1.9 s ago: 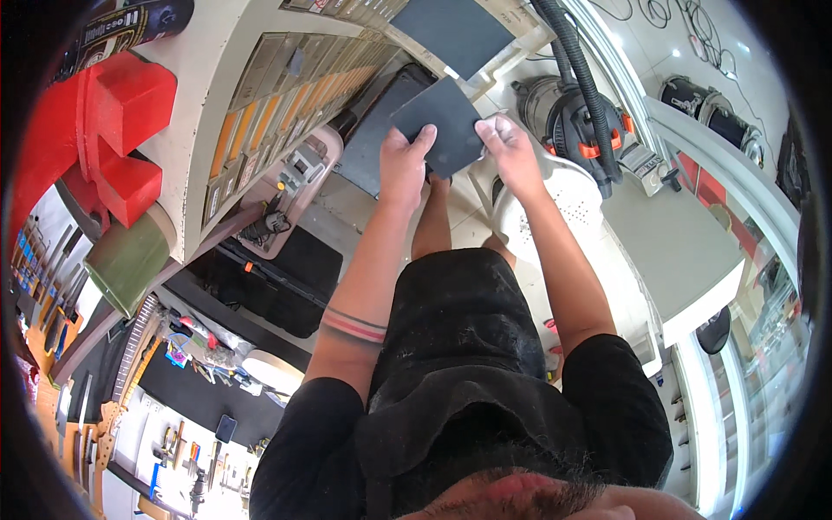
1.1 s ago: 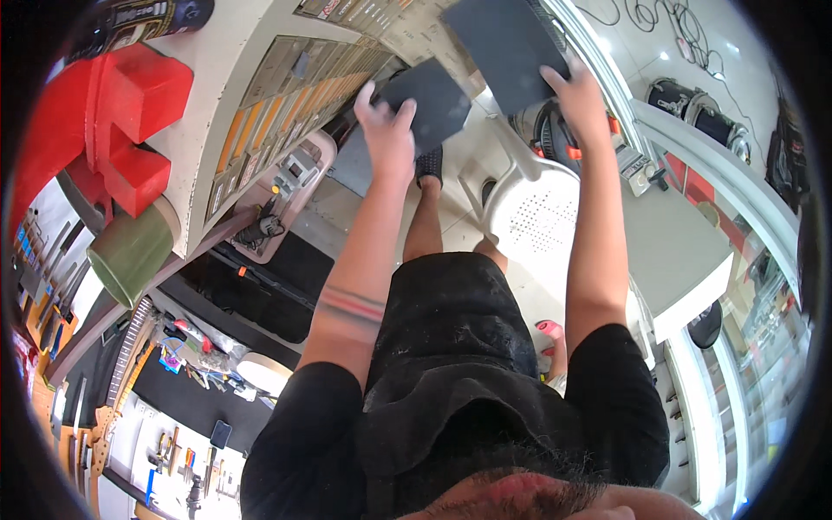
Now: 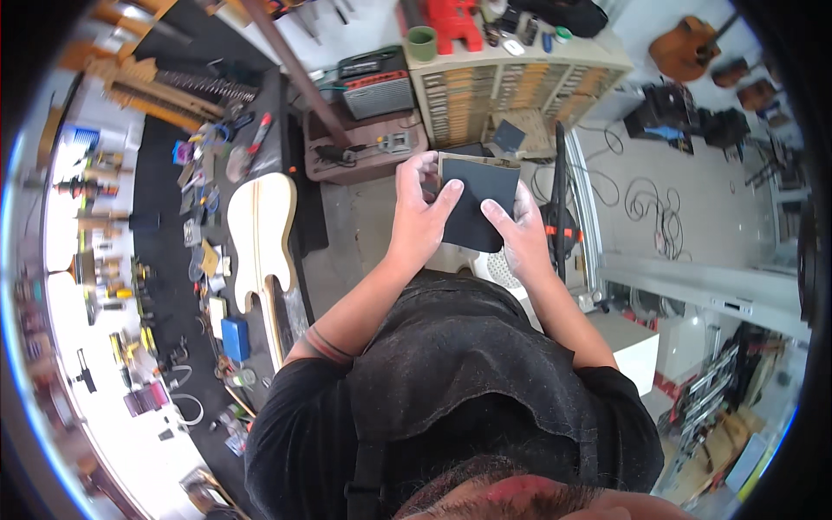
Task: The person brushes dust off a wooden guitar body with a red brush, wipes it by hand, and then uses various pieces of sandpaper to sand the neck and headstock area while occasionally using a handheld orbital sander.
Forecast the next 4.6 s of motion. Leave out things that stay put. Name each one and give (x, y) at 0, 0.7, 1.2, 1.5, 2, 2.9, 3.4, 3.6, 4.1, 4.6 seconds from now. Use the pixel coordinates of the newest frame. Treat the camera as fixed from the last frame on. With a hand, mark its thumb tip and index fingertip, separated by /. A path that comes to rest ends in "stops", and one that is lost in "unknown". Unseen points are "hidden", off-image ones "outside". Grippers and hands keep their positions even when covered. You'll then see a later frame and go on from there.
small black sandpaper sheet with tan backing: (476, 201) (383, 259) (393, 259) (402, 261) (412, 256) (328, 262) (266, 258) (257, 250) (229, 217) (228, 200)
left hand: (447, 176)/(442, 169) (348, 236)/(359, 238) (359, 235)/(369, 240) (367, 234)/(376, 241) (375, 233)/(383, 246) (292, 255)/(303, 255) (235, 256)/(247, 255) (226, 253)/(240, 253) (206, 228)/(219, 229) (206, 217)/(217, 216)
right hand: (484, 199)/(489, 175) (387, 251)/(396, 222) (417, 242)/(419, 221) (434, 240)/(426, 233) (452, 213)/(450, 224) (343, 228)/(351, 236) (274, 241)/(289, 246) (268, 237)/(286, 243) (247, 206)/(259, 208) (242, 184)/(255, 187)

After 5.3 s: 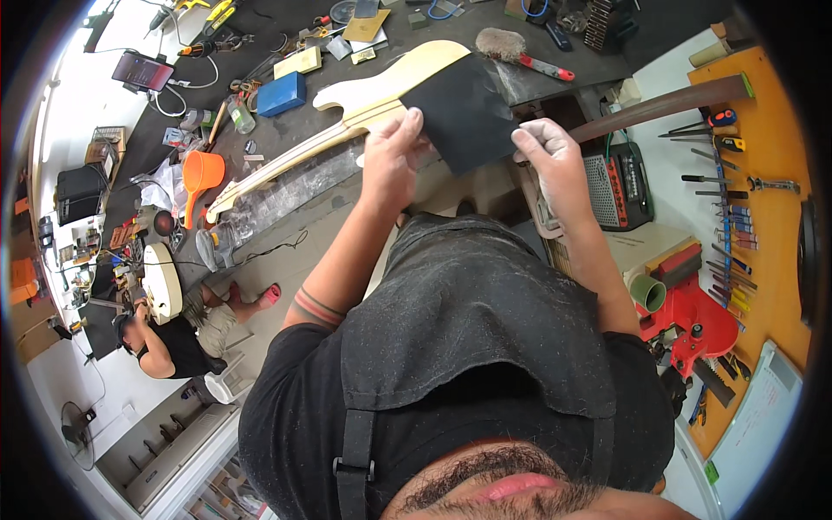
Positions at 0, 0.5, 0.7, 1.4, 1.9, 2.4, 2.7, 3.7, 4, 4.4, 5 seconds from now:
small black sandpaper sheet with tan backing: (463, 113) (479, 170) (472, 173) (477, 166) (491, 161) (481, 137) (461, 125) (439, 125) (434, 121) (420, 117) (433, 122)
left hand: (416, 109)/(430, 110) (459, 173)/(462, 167) (451, 169)/(451, 168) (464, 167)/(464, 160) (466, 163)/(468, 151) (165, 100)/(153, 108) (166, 91)/(154, 91) (165, 92)/(149, 95) (168, 86)/(152, 92) (274, 69)/(273, 56) (418, 121)/(416, 114)
right hand: (515, 131)/(512, 134) (480, 171)/(488, 166) (482, 169)/(487, 161) (484, 165)/(491, 162) (494, 162)/(500, 156) (504, 137)/(512, 133) (484, 124)/(492, 120) (461, 123)/(470, 122) (457, 118)/(466, 117) (442, 114)/(449, 110) (438, 118)/(443, 111)

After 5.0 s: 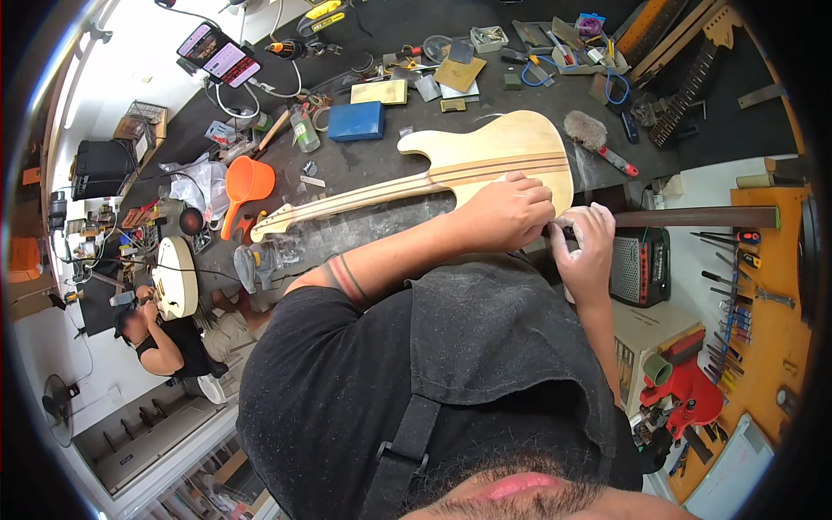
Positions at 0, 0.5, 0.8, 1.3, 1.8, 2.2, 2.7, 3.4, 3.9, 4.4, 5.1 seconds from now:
small black sandpaper sheet with tan backing: (551, 230) (559, 224) (559, 229) (566, 235) (563, 242) (544, 240) (537, 232) (542, 225) (576, 230) (592, 267) (541, 289)
left hand: (536, 223)/(538, 218) (544, 220)/(547, 213) (541, 222)/(545, 219) (549, 229)/(555, 228) (551, 239)/(556, 235) (254, 91)/(230, 95) (211, 71)/(193, 74) (239, 74)/(211, 79) (568, 221)/(573, 215) (577, 256)/(586, 251) (524, 286)/(520, 284)
right hand: (554, 226)/(564, 224) (567, 224)/(575, 221) (567, 228)/(574, 224) (571, 241)/(581, 234) (566, 244)/(574, 242) (559, 233)/(568, 233) (555, 226)/(564, 224) (562, 220)/(573, 222) (583, 230)/(594, 225) (603, 276)/(610, 273) (556, 279)/(558, 273)

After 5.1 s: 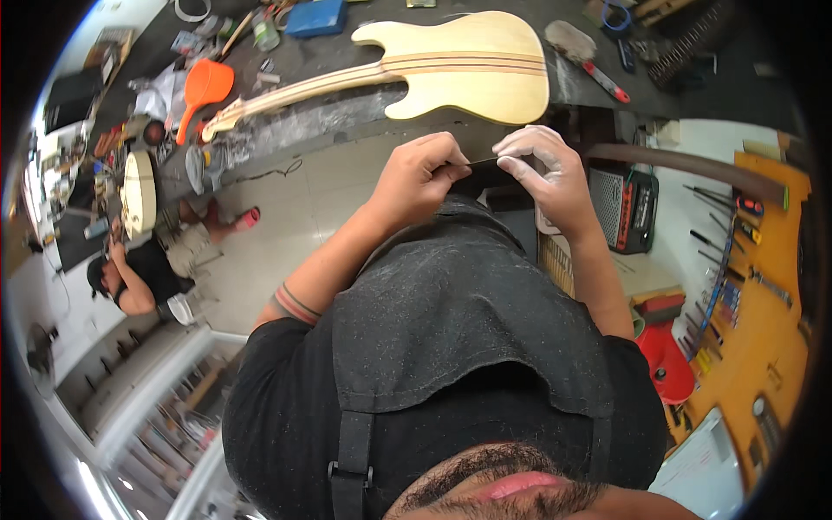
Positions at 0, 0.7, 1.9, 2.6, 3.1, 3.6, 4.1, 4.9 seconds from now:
small black sandpaper sheet with tan backing: (484, 175) (386, 173) (340, 110) (373, 24) (378, 36) (385, 40) (397, 31) (363, 28)
left hand: (464, 171)/(458, 167) (357, 159)/(361, 152) (295, 112)/(281, 67) (359, 29)/(332, 11) (367, 45)/(354, 34) (383, 49)/(373, 36) (381, 44)/(354, 27) (345, 58)/(328, 46)
right hand: (503, 165)/(506, 157) (406, 176)/(408, 180) (352, 54)/(359, 21) (394, 30)/(383, 8) (408, 37)/(385, 20) (402, 45)/(390, 30) (428, 35)/(416, 12) (394, 7)/(379, 5)

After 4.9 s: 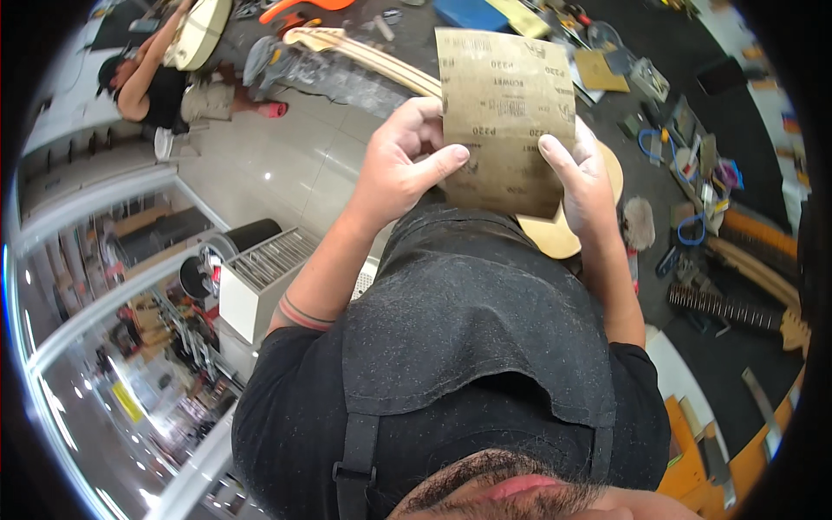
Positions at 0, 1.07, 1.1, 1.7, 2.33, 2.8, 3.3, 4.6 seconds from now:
small black sandpaper sheet with tan backing: (504, 123) (273, 279) (273, 283) (290, 275) (309, 257) (314, 255) (312, 245) (504, 207)
left hand: (465, 145)/(462, 112) (265, 284)/(257, 279) (262, 285)/(259, 283) (274, 276)/(271, 283) (299, 264)/(293, 267) (306, 257)/(299, 256) (298, 252)/(291, 250) (458, 186)/(442, 193)
right hand: (546, 132)/(536, 103) (267, 267)/(262, 267) (264, 268)/(261, 269) (280, 260)/(275, 256) (315, 232)/(313, 230) (323, 233)/(316, 232) (329, 231)/(326, 231) (548, 205)/(552, 195)

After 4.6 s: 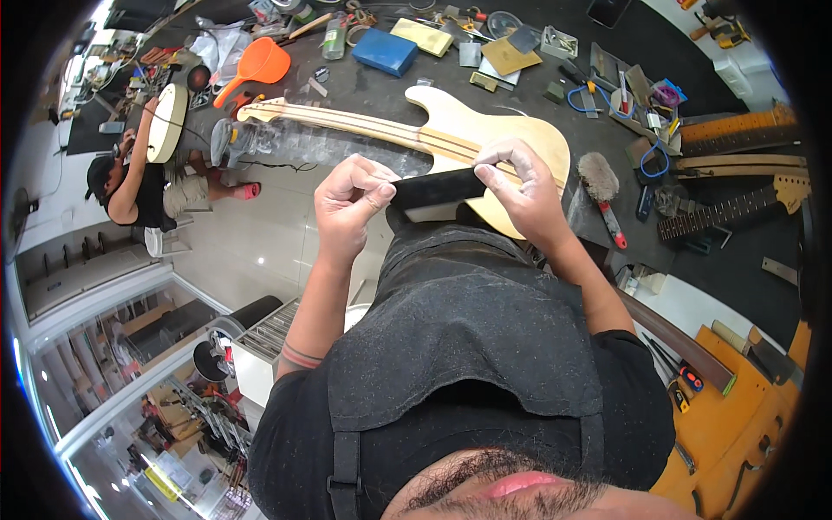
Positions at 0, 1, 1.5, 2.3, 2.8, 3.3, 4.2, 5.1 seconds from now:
small black sandpaper sheet with tan backing: (437, 190) (440, 167) (433, 174) (438, 162) (450, 167) (436, 167) (436, 186) (409, 193)
left hand: (391, 187)/(379, 195) (405, 180)/(405, 156) (394, 178)/(384, 137) (405, 187)/(380, 148) (424, 172)/(420, 136) (425, 166)/(400, 124) (430, 190)/(426, 184) (357, 167)/(357, 167)
right hand: (476, 175)/(477, 165) (485, 144)/(482, 131) (451, 217)/(436, 145) (498, 148)/(470, 142) (477, 134)/(458, 119) (444, 182)/(450, 142) (449, 193)/(447, 178) (506, 147)/(508, 148)

